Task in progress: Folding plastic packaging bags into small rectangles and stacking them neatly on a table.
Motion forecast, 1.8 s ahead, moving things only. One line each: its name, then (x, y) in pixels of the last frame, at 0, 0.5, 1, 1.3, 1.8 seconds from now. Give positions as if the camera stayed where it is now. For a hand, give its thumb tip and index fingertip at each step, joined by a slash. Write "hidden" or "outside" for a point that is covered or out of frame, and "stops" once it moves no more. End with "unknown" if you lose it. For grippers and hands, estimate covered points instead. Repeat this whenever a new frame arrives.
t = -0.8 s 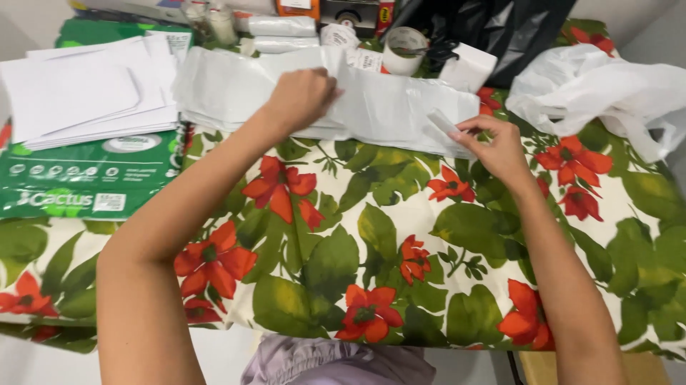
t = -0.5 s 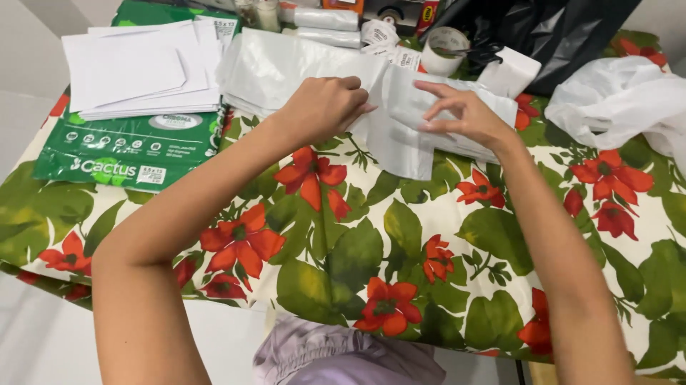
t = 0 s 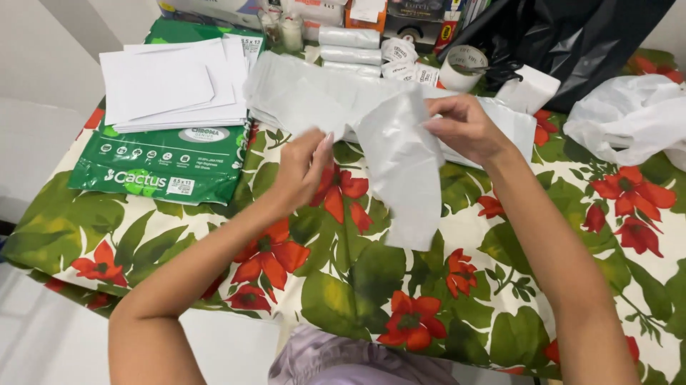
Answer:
long translucent plastic bag: (384, 128) (427, 146) (424, 121) (427, 128) (424, 133)
small folded plastic strip: (421, 110) (474, 186) (455, 155) (460, 155) (417, 202)
left hand: (329, 139)/(327, 161) (391, 67)/(369, 53) (404, 33)/(395, 37) (417, 191)/(426, 160) (402, 194)/(421, 159)
right hand: (427, 126)/(423, 126) (478, 191)/(475, 183) (449, 153)/(453, 154) (453, 153)/(456, 143) (419, 206)/(421, 202)

